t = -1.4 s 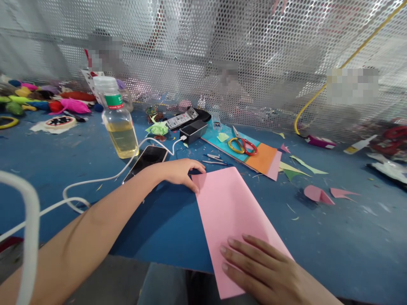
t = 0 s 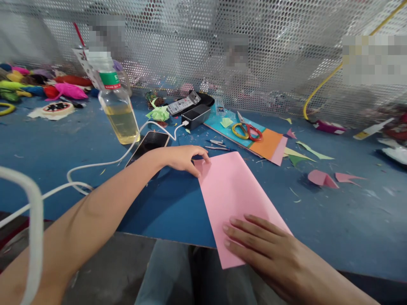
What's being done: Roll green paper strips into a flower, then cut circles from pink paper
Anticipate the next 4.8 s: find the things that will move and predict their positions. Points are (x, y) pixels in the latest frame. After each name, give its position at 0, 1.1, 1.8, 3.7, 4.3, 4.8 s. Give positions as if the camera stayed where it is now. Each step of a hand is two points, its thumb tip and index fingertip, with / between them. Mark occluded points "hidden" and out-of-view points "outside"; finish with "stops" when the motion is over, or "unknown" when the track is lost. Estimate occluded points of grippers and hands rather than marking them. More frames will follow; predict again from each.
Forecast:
pink paper sheet: (237, 202) (239, 199) (231, 207) (213, 215) (228, 206) (230, 194)
left hand: (199, 176)/(209, 164) (241, 195)/(227, 172) (245, 200)/(251, 173) (217, 162)/(220, 164) (213, 164)/(211, 166) (190, 106)/(184, 103)

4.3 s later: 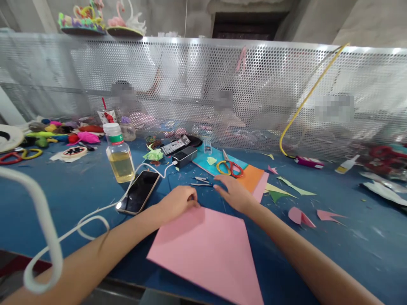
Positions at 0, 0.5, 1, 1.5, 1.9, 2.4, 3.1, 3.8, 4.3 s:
pink paper sheet: (207, 248) (209, 235) (209, 235) (209, 235) (209, 235) (206, 248) (233, 243) stops
blue and silver drawing compass: (202, 181) (202, 181) (202, 181) (202, 181) (202, 181) (202, 181) (235, 176) (208, 205) (203, 208)
dark gray power bank: (186, 156) (186, 152) (174, 147) (181, 154) (182, 155) (179, 158) stops
left hand: (197, 204)/(196, 205) (181, 151)/(177, 148) (174, 149)/(164, 149) (177, 159)/(172, 156) (190, 164)/(183, 155) (191, 206)/(192, 208) (207, 207)/(206, 198) (203, 252)/(191, 206) (203, 250)/(192, 209)
right hand: (216, 186)/(212, 181) (222, 182)/(217, 179) (222, 182)/(217, 179) (221, 182)/(217, 179) (220, 184)/(216, 181) (220, 186)/(218, 187) (248, 167)/(244, 166) (220, 193)/(214, 194) (212, 194)/(206, 197)

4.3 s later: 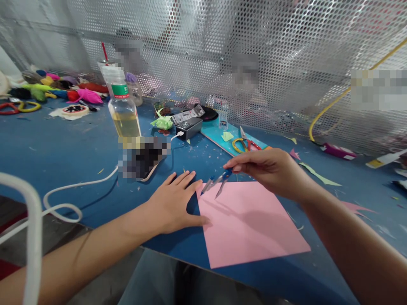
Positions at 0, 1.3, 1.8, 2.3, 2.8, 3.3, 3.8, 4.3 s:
pink paper sheet: (248, 220) (247, 221) (247, 220) (247, 219) (247, 222) (244, 229) (243, 224) (248, 223)
blue and silver drawing compass: (219, 181) (212, 186) (212, 181) (220, 178) (238, 191) (220, 206) (222, 195) (244, 156)
right hand: (235, 167)/(226, 169) (218, 164)/(214, 174) (219, 158)/(216, 169) (239, 157)/(229, 165) (265, 179)/(257, 187) (224, 180)/(239, 190) (231, 166)/(254, 186) (263, 145)/(259, 161)

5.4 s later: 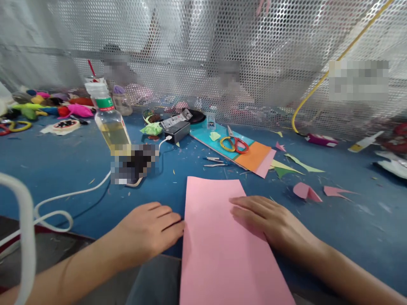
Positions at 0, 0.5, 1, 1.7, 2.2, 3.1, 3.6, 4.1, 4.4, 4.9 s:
pink paper sheet: (224, 246) (237, 245) (238, 210) (249, 244) (218, 208) (218, 213) (217, 215) (225, 207) (219, 205) (221, 195)
left hand: (179, 227)/(188, 225) (199, 241)/(207, 236) (218, 235)/(211, 202) (218, 265)/(228, 243) (239, 267)/(227, 227) (186, 272)/(193, 243) (158, 262)/(167, 243) (225, 238)/(225, 234) (219, 233)/(230, 229) (227, 235)/(224, 209)
right hand: (247, 218)/(234, 217) (267, 242)/(253, 235) (260, 204)/(260, 197) (295, 238)/(286, 243) (246, 259)/(233, 249) (266, 264)/(260, 269) (298, 269)/(290, 275) (310, 251)/(291, 251) (286, 221)/(273, 215) (264, 235)/(248, 194)

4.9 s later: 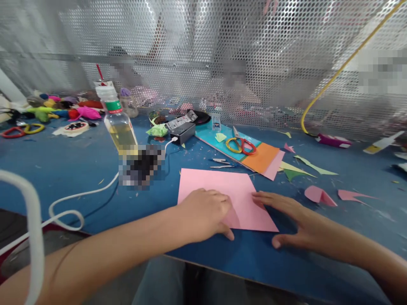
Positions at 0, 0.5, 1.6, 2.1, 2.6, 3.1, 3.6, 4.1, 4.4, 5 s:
pink paper sheet: (228, 197) (228, 200) (216, 186) (235, 193) (226, 209) (221, 199) stops
left hand: (235, 237)/(231, 210) (221, 206)/(227, 201) (243, 223)/(246, 221) (230, 213)/(241, 203) (207, 247)/(214, 231) (204, 255)/(208, 216) (206, 242)/(203, 205) (214, 255)/(201, 206) (215, 257)/(202, 202) (215, 255)/(201, 202)
right hand: (273, 238)/(255, 196) (266, 231)/(251, 199) (260, 227)/(247, 205) (280, 208)/(268, 204) (272, 224)/(256, 214) (214, 178)/(222, 184) (208, 179)/(217, 182) stops

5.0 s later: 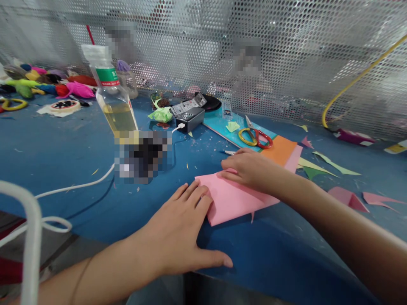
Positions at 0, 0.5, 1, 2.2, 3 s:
pink paper sheet: (234, 198) (232, 202) (233, 192) (232, 190) (239, 192)
left hand: (237, 271)/(214, 201) (209, 205)/(210, 210) (213, 218)/(213, 215) (221, 230)/(214, 209) (217, 224)/(212, 214)
right hand: (220, 173)/(230, 176) (220, 173)/(226, 174) (233, 221)/(222, 211) (234, 224)/(221, 214) (229, 245)/(221, 228)

